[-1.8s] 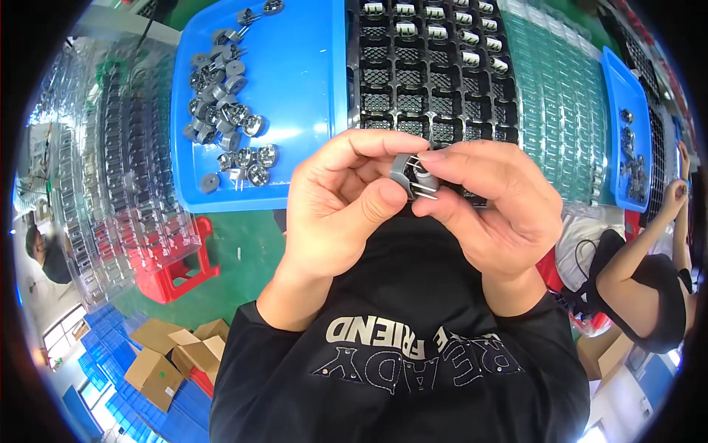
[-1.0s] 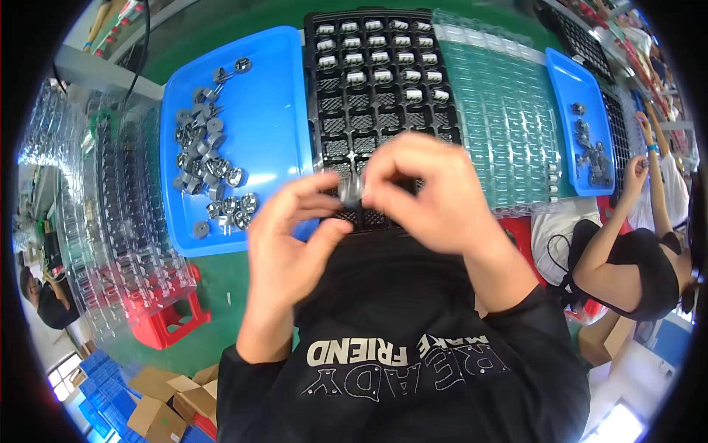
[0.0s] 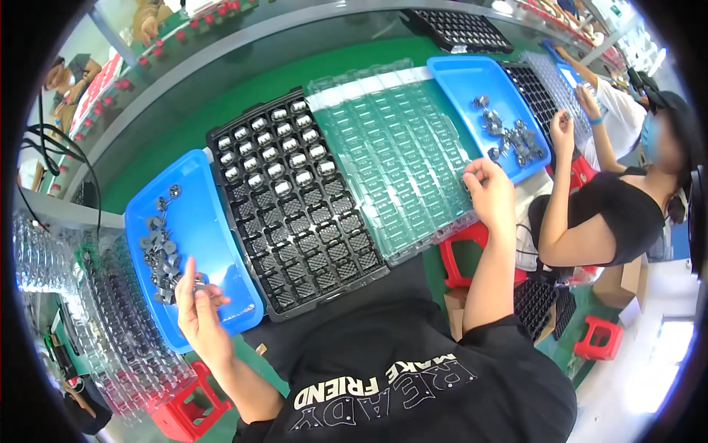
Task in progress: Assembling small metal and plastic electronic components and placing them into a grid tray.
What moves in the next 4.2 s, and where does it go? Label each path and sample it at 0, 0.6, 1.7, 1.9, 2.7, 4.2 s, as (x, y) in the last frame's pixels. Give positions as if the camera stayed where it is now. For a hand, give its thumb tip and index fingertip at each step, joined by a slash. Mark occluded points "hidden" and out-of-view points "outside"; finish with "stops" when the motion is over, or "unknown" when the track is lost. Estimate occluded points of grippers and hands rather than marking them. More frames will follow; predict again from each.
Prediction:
gray round plastic base with pins: (200, 285) (227, 279) (257, 283) (256, 288) (322, 192) (330, 182)
small silver cylindrical component: hidden hidden (288, 278) (272, 289) hidden hidden
left hand: (202, 287)/(194, 264) (234, 287)/(219, 256) (248, 291)/(250, 261) (252, 300)/(251, 266) (218, 293)/(198, 272) (239, 293)/(222, 276)
right hand: (467, 178)/(473, 174) (469, 172)/(471, 167) (292, 288)/(285, 268) (274, 305)/(271, 278) (339, 198)/(340, 194) (342, 185)/(342, 175)

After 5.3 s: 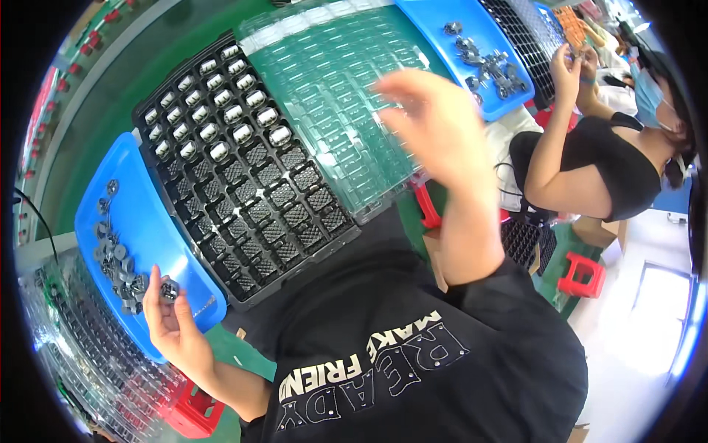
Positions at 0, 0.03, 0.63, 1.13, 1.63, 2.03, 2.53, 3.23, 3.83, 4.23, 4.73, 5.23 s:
gray round plastic base with pins: (169, 290) (170, 290) (183, 275) (188, 292) (196, 308) (206, 311) (181, 208) (176, 183) (174, 165) stops
gray round plastic base with pins: hidden hidden hidden hidden hidden hidden hidden hidden (171, 273) (183, 271) (224, 279) (212, 298)
small silver cylindrical component: hidden hidden hidden (421, 120) (210, 307) (219, 309) hidden hidden hidden hidden hidden hidden
small silver cylindrical component: hidden hidden hidden hidden hidden hidden hidden hidden hidden hidden (245, 270) (227, 299)
left hand: (178, 295)/(157, 272) (179, 296)/(159, 272) (195, 284)/(171, 247) (174, 302)/(174, 267) (197, 330)/(171, 272) (214, 322)/(186, 277) (143, 270)/(126, 264) (117, 286)/(108, 274) (161, 296)/(157, 254) (177, 284)/(172, 242) (225, 291)/(215, 248) (212, 312)/(209, 265)
right hand: (374, 120)/(375, 97) (408, 117)/(416, 96) (468, 121)/(464, 116) (430, 117)/(424, 109) (220, 320)/(199, 296) (227, 318)/(207, 298) (200, 197)/(200, 194) (314, 155)/(314, 128) (471, 134)/(469, 130) (468, 123)/(467, 117) (259, 269)/(237, 262) (234, 306)/(214, 287)

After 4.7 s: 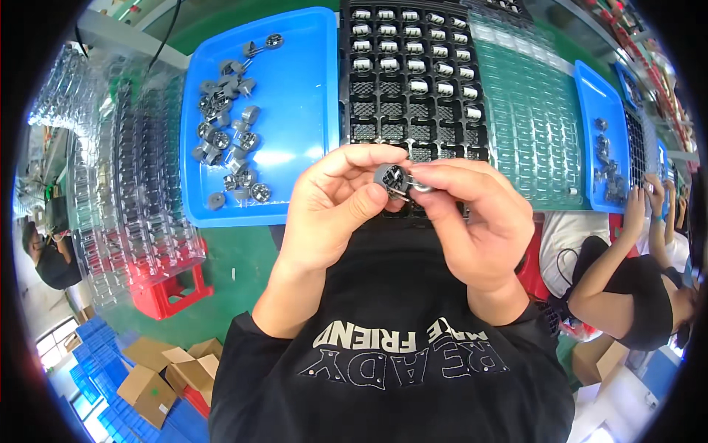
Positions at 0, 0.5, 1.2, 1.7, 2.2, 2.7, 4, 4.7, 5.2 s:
gray round plastic base with pins: (392, 179) (367, 188) (357, 116) (366, 96) (373, 81) stops
gray round plastic base with pins: hidden hidden hidden hidden hidden hidden (376, 157) (388, 178) (384, 182)
small silver cylindrical component: (420, 185) (383, 197) hidden hidden hidden hidden hidden hidden hidden
small silver cylindrical component: hidden (572, 191) (572, 191) (572, 191) (572, 191) hidden (431, 159) (407, 186) hidden
left hand: (382, 190)/(392, 150) (360, 200)/(372, 160) (334, 168)/(309, 123) (252, 128)/(247, 115) (232, 121)/(232, 105) (224, 124)/(228, 109) (364, 166)/(377, 126) (385, 191)/(396, 145) (390, 203)/(382, 154)
right hand: (427, 193)/(427, 172) (378, 210)/(386, 178) (387, 113)/(386, 109) (357, 82)/(359, 78) (424, 128)/(434, 99) (556, 186)/(569, 179) (440, 172)/(441, 148) (400, 200)/(410, 167) (408, 197)/(419, 186)

